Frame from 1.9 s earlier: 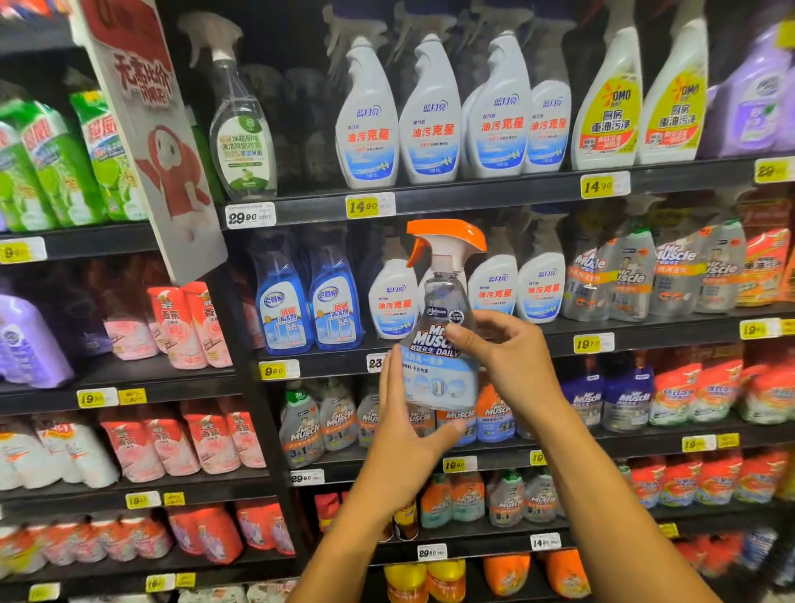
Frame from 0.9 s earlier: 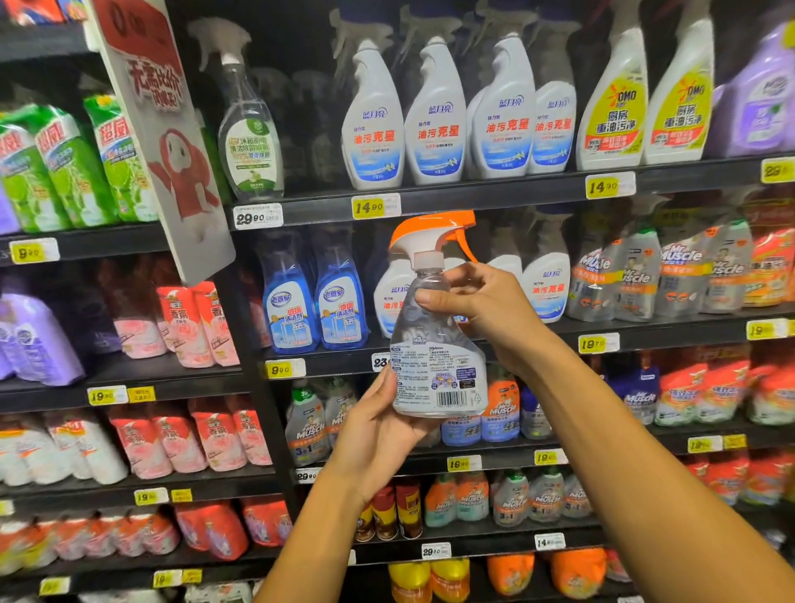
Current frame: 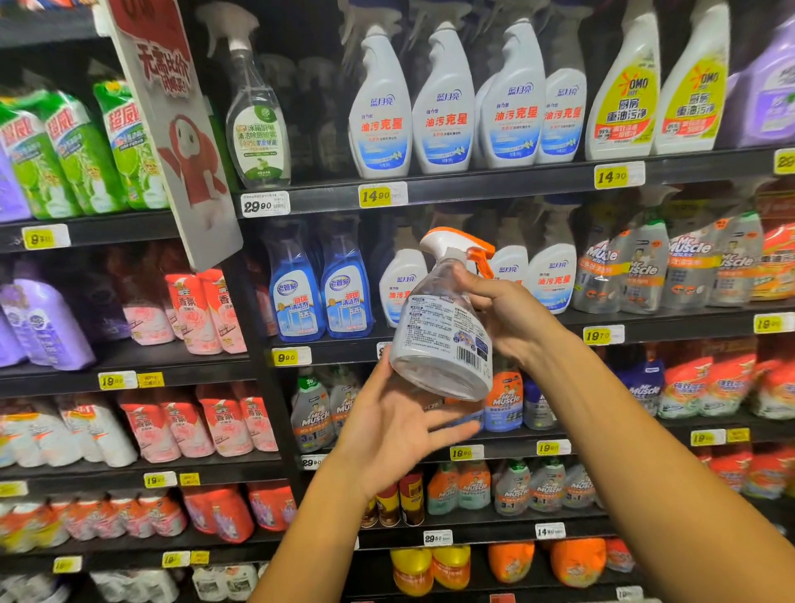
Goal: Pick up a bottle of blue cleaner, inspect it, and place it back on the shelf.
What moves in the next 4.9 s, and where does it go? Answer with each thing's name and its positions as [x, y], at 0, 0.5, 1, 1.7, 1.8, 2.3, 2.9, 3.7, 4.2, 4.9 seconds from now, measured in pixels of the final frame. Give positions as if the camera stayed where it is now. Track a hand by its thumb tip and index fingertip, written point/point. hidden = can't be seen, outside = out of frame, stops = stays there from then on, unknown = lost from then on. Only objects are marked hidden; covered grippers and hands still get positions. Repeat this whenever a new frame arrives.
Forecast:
clear blue Mr Muscle spray bottle with orange trigger: [445, 322] [443, 333] [436, 330] [444, 315] [444, 316] [439, 308] [467, 331] [448, 325] [451, 385] [434, 450]
left hand: [409, 350]/[457, 355] [411, 346]/[482, 366] [470, 396]/[436, 357] [428, 380]/[414, 346] [429, 381]/[411, 347] [435, 372]/[410, 338] [474, 394]/[444, 354] [421, 375]/[429, 358] [427, 441]/[418, 397] [405, 467]/[426, 439]
right hand: [447, 272]/[437, 283] [443, 281]/[431, 297] [451, 292]/[428, 304] [457, 305]/[442, 289] [458, 306]/[443, 286] [467, 318]/[450, 312] [467, 342]/[448, 331] [485, 356]/[477, 325] [477, 423]/[475, 386] [467, 465]/[456, 425]

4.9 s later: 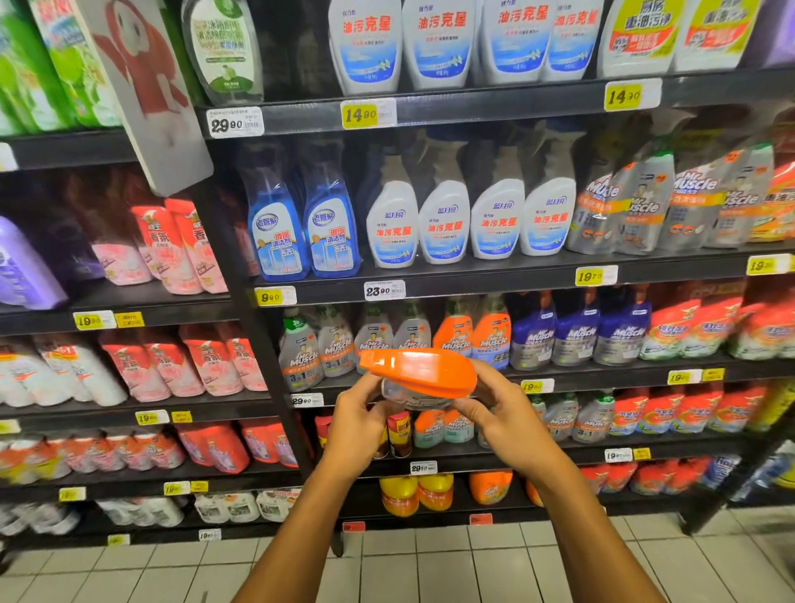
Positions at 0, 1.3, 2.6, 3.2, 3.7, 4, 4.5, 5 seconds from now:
clear blue Mr Muscle spray bottle with orange trigger: [420, 383] [434, 247] [417, 235] [433, 197] [418, 193] [398, 184] [339, 131] [236, 17]
left hand: [391, 400]/[411, 373] [390, 212]/[416, 241] [410, 287]/[419, 271] [397, 250]/[417, 242] [380, 248]/[404, 235] [362, 237]/[410, 236] [317, 176]/[329, 166] [205, 60]/[235, 53]
right hand: [452, 398]/[442, 358] [464, 202]/[436, 232] [430, 182]/[408, 196] [413, 148]/[422, 148] [419, 141]/[422, 141] [400, 126]/[378, 124] [305, 76]/[342, 44] outside

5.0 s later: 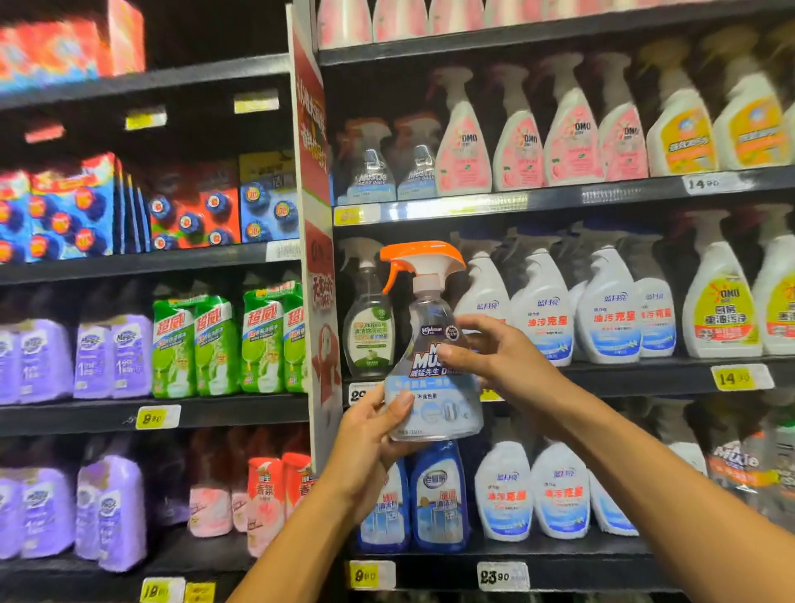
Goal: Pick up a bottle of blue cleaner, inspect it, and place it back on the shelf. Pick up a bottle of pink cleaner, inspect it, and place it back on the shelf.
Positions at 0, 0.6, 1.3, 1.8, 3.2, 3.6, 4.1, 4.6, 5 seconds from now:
clear blue Mr Muscle spray bottle with orange trigger: [431, 357] [421, 158] [371, 166] stops
pink and white OMO spray bottle with red trigger: [462, 140] [462, 140] [462, 140] [462, 140] [481, 149] [495, 148] [523, 153] [548, 395] [616, 568]
left hand: [412, 394]/[422, 377] [398, 176]/[391, 164] [356, 157]/[363, 166] [359, 156]/[367, 173] [452, 168]/[452, 168] [454, 150]/[457, 155] [471, 177]/[461, 159] [520, 475]/[490, 427] outside
right hand: [438, 346]/[438, 325] [418, 146]/[428, 141] [369, 159]/[380, 163] [396, 186]/[394, 178] [480, 162]/[472, 155] [490, 141]/[481, 142] [513, 176]/[518, 142] [550, 361]/[533, 346] [623, 521]/[597, 482]

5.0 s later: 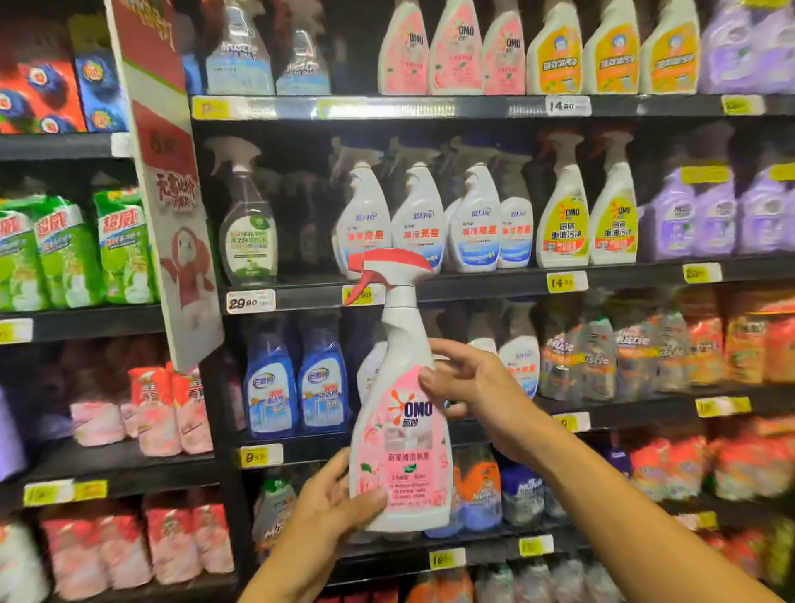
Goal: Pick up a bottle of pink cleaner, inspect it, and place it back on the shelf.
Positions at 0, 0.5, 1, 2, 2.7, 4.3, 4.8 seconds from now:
pink and white OMO spray bottle with red trigger: [401, 407] [454, 454] [448, 473] [422, 485] [440, 489] [508, 507] [513, 492]
left hand: [398, 511]/[391, 453] [460, 564]/[441, 506] [447, 577]/[434, 520] [450, 557]/[473, 531] [411, 552]/[418, 522] [506, 599]/[501, 542] [430, 556]/[438, 541]
right hand: [416, 376]/[407, 351] [470, 402]/[449, 381] [461, 423]/[442, 402] [425, 414]/[411, 407] [465, 458]/[446, 441] [502, 516]/[487, 544] unknown

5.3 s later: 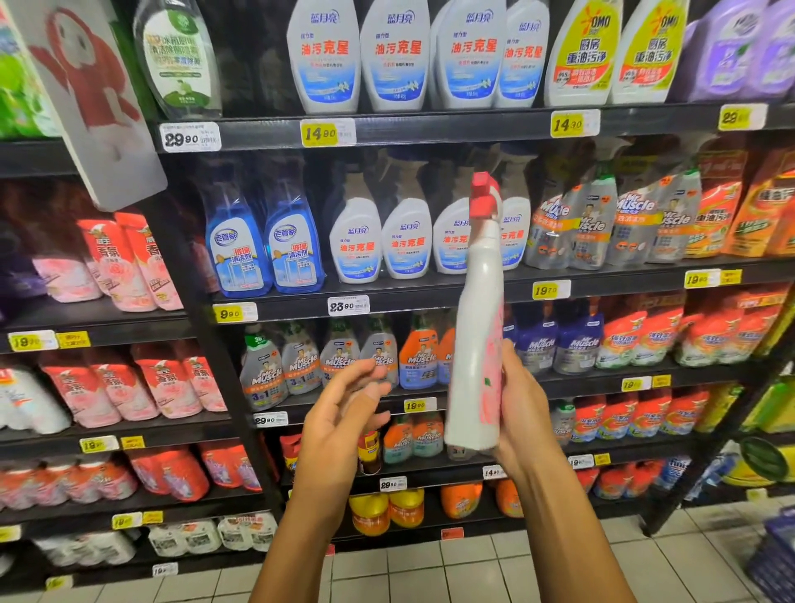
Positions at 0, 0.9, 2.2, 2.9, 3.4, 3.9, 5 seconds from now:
pink and white OMO spray bottle with red trigger: [478, 326] [428, 372] [413, 315] [430, 245] [448, 121] [436, 95] [370, 155]
left hand: [376, 389]/[380, 364] [368, 427]/[367, 390] [384, 389]/[396, 343] [413, 288]/[417, 267] [429, 91]/[442, 102] [418, 76]/[427, 85] [349, 186]/[389, 205]
right hand: [496, 343]/[471, 351] [485, 294]/[465, 294] [421, 280]/[417, 255] [435, 131]/[416, 154] [438, 36]/[438, 61] [429, 1]/[422, 34] [378, 31]/[369, 45]

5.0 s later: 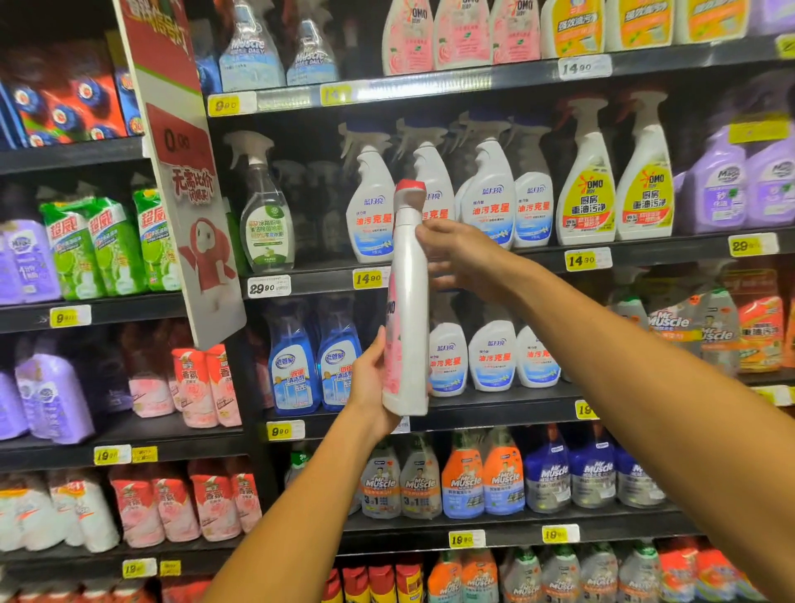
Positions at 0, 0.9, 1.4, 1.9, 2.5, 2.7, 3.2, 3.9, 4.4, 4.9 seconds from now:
pink and white OMO spray bottle with red trigger: [407, 307] [410, 364] [445, 403] [486, 419] [482, 430] [466, 434] [435, 448] [410, 436] [427, 458] [421, 471]
left hand: [391, 329]/[424, 344] [370, 377]/[397, 397] [422, 480]/[425, 438] [496, 546]/[474, 460] [478, 517]/[460, 461] [448, 509]/[445, 470] [406, 488]/[430, 468] [384, 471]/[398, 462] [416, 520]/[409, 480] [391, 511]/[406, 475]
right hand: [412, 227]/[405, 234] [418, 349]/[422, 329] [475, 398]/[463, 392] [494, 428]/[472, 416] [513, 432]/[496, 425] [498, 437]/[493, 422] [471, 469]/[468, 425] [435, 492]/[431, 451] [445, 519]/[452, 467] [440, 515]/[431, 467]

